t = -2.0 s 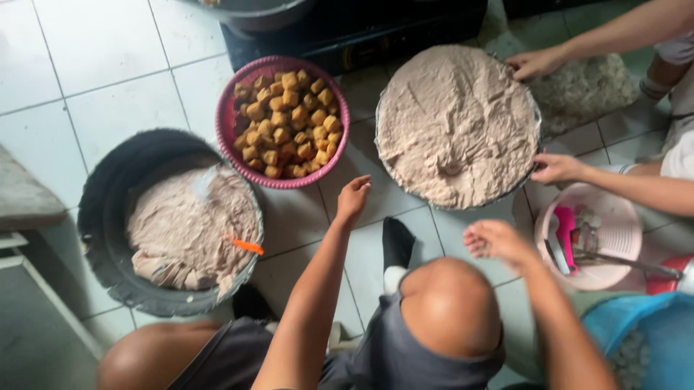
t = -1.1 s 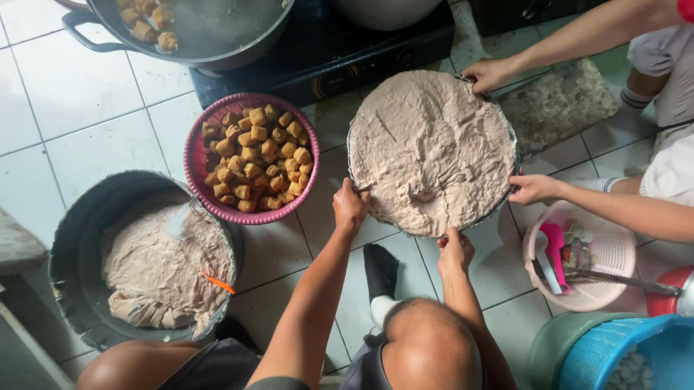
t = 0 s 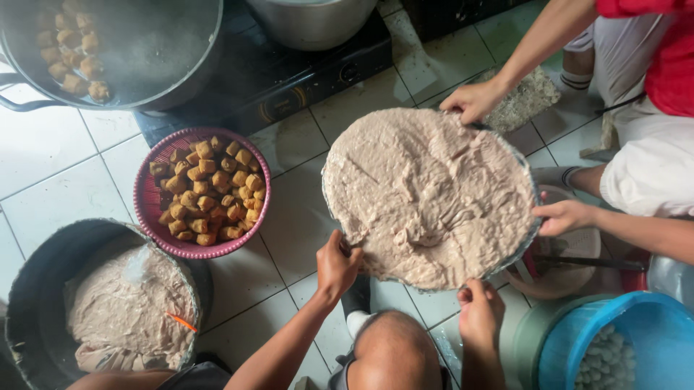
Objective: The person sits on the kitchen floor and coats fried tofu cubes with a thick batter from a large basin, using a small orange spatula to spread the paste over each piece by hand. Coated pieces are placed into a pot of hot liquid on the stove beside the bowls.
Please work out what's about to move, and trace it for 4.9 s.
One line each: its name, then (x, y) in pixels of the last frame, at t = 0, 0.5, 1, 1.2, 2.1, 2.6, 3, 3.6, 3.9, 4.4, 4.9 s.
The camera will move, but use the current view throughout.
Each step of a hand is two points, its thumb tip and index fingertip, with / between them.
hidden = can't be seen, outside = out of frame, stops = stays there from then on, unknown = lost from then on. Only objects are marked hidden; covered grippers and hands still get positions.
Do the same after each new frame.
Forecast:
black tub brim-full of batter: (430, 199) (527, 109) (530, 104) (469, 106) stops
dark tub half-filled with batter: (108, 303) (108, 303) (108, 303) (108, 303) (151, 313) (164, 303) (167, 276) (148, 273) (147, 277) (150, 249) (147, 240)
pink basket of fried tofu: (203, 193) (203, 193) (203, 193) (203, 193) (203, 193) (203, 193) (203, 193) (242, 180) (262, 173) (290, 158) (283, 154)
left hand: (356, 248)/(344, 248) (433, 147)/(421, 143) (369, 211)/(376, 185) (192, 251)/(202, 220) outside/(112, 376) (65, 375)/(108, 356) (102, 365)/(125, 355) (32, 369)/(65, 369) (101, 352)/(135, 340) (172, 329)/(201, 311) (241, 288)/(254, 273)
right hand: (471, 278)/(477, 282) (547, 198)/(553, 200) (516, 201)/(523, 193) (461, 243)/(469, 232) (359, 313)/(365, 303) (353, 296)/(361, 290) (428, 199)/(436, 189) (264, 238)/(255, 225) (315, 217)/(301, 212) (342, 200)/(327, 188) (276, 195)/(280, 178)

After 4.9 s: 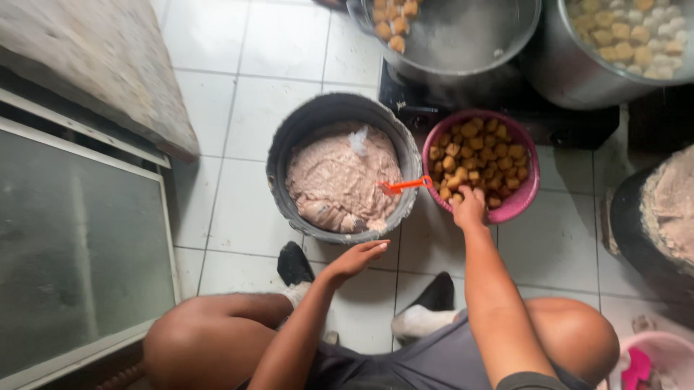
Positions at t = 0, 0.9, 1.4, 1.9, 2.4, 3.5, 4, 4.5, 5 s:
small orange spatula: (406, 185) (406, 185) (383, 192) (381, 207) (430, 181) (452, 198) (424, 200) (494, 175) (478, 162)
fried tofu cube: (458, 198) (433, 187) (305, 224) (328, 216) (410, 217) (408, 197) (393, 208) (405, 138) hidden
left hand: (384, 247)/(389, 242) (434, 189)/(434, 179) (305, 218)/(299, 221) (327, 210)/(328, 208) (407, 218)/(409, 222) (404, 209)/(408, 182) (405, 216)/(398, 205) (420, 138)/(407, 140) (391, 173)/(383, 160)
right hand: (446, 194)/(458, 183) (443, 184)/(437, 187) (404, 202)/(403, 200) (400, 214)/(398, 221) (415, 217)/(419, 218) (457, 223)/(461, 213) (449, 230)/(456, 220) (496, 222)/(489, 220) (462, 205)/(468, 195)

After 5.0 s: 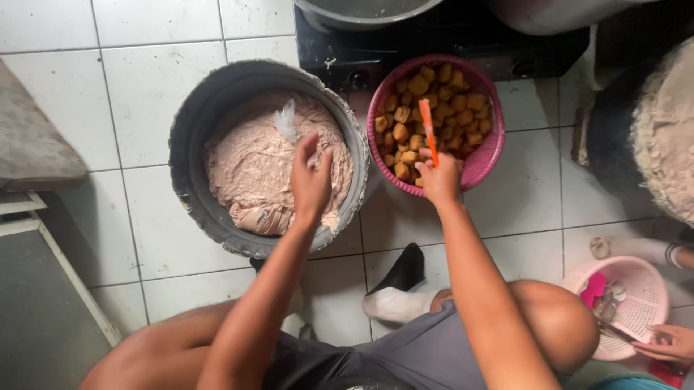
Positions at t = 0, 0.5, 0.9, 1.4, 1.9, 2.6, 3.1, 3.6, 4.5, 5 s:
small orange spatula: (428, 130) (389, 147) (332, 180) (310, 185) (338, 178) (310, 152) (321, 164) (341, 175) (353, 194) (348, 211)
fried tofu cube: (422, 181) (353, 187) (285, 201) (294, 217) (297, 218) (290, 231) (313, 199) (337, 220) (312, 194) (280, 191)
left hand: (328, 153)/(316, 136) (359, 197)/(354, 177) (290, 201)/(290, 195) (278, 206)/(287, 200) (297, 215)/(295, 207) (288, 231)/(286, 217) (318, 200)/(314, 192) (329, 217)/(339, 211) (313, 220)/(300, 172) (288, 200)/(277, 183)
right hand: (418, 165)/(424, 152) (364, 187)/(364, 189) (350, 193)/(351, 194) (321, 191)/(315, 200) (343, 197)/(334, 195) (308, 161)/(301, 159) (315, 206)/(321, 194) (342, 212)/(344, 209) (372, 213)/(378, 196) (373, 230)/(381, 212)

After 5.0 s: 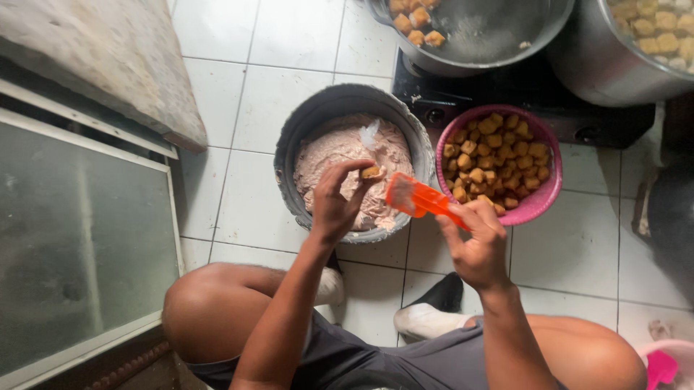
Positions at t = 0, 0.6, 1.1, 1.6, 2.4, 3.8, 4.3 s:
small orange spatula: (421, 198) (391, 208) (491, 196) (515, 179) (483, 178) (439, 205) (476, 198)
fried tofu cube: (370, 172) (348, 155) (409, 50) hidden hidden hidden hidden
fried tofu cube: hidden hidden hidden (478, 214) (445, 199) (408, 198) (391, 181)
left hand: (373, 182)/(370, 165) (352, 164)/(346, 150) (393, 62)/(397, 62) (373, 186)/(368, 175) (436, 209)/(440, 196) (412, 212)/(410, 193) (394, 174)/(403, 178)
right hand: (439, 217)/(447, 205) (407, 219)/(390, 232) (488, 220)/(474, 215) (480, 196)/(498, 200) (446, 207)/(455, 207) (449, 223)/(454, 219) (478, 219)/(457, 217)

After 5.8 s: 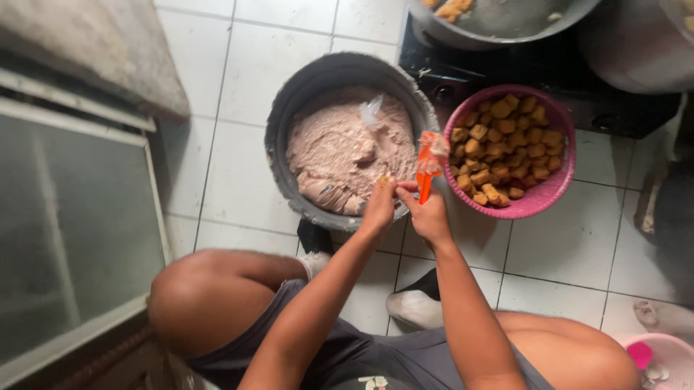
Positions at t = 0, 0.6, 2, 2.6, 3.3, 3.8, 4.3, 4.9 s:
small orange spatula: (427, 168) (372, 184) (425, 182) (426, 193) (484, 186) (516, 178) (488, 164) (407, 160)
fried tofu cube: (386, 181) (338, 182) (390, 163) (394, 183) (447, 47) hidden hidden hidden
fried tofu cube: hidden hidden hidden hidden hidden (478, 198) (452, 180) (353, 203)
left hand: (390, 175)/(400, 178) (338, 183)/(342, 172) (381, 183)/(383, 155) (395, 195)/(400, 175) (452, 59)/(446, 57) (374, 173)/(374, 164) (414, 202)/(407, 182) (343, 198)/(347, 189)
right hand: (401, 188)/(401, 183) (373, 182)/(368, 186) (438, 203)/(442, 194) (435, 214)/(447, 203) (482, 212)/(472, 207) (482, 185)/(482, 188) (453, 180)/(454, 176) (404, 181)/(405, 173)

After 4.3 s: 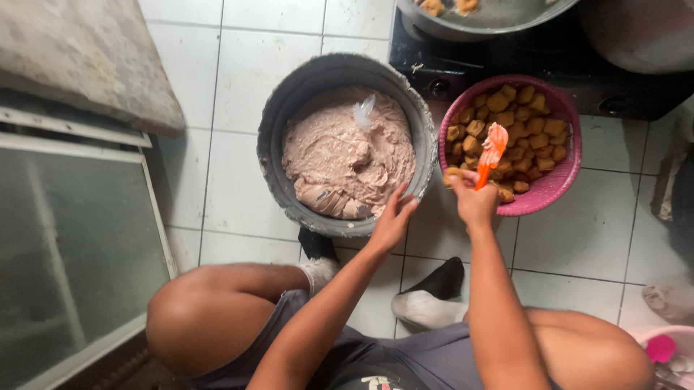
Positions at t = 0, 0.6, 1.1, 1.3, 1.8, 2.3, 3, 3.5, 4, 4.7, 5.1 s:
small orange spatula: (489, 157) (404, 158) (378, 173) (391, 167) (435, 162) (407, 190) (426, 181) (412, 184) (417, 190) (536, 177) (490, 152)
fried tofu cube: (452, 175) (353, 205) (355, 208) (368, 195) (402, 206) (373, 176) (374, 182) (385, 186) (349, 159) hidden hidden
left hand: (413, 201)/(406, 181) (341, 201)/(346, 190) (352, 201)/(355, 200) (378, 198)/(369, 193) (396, 213)/(384, 204) (377, 178)/(382, 175) (365, 180)/(376, 162) (385, 202)/(386, 177) (348, 169)/(352, 155) (427, 91)/(388, 59) (409, 227)/(405, 205)
right hand: (453, 175)/(454, 171) (402, 180)/(403, 171) (384, 177)/(375, 182) (391, 179)/(385, 188) (413, 200)/(415, 198) (417, 207)/(399, 219) (451, 199)/(456, 184) (435, 202)/(439, 188) (441, 209)/(446, 194) (507, 194)/(495, 195) (479, 176)/(491, 166)

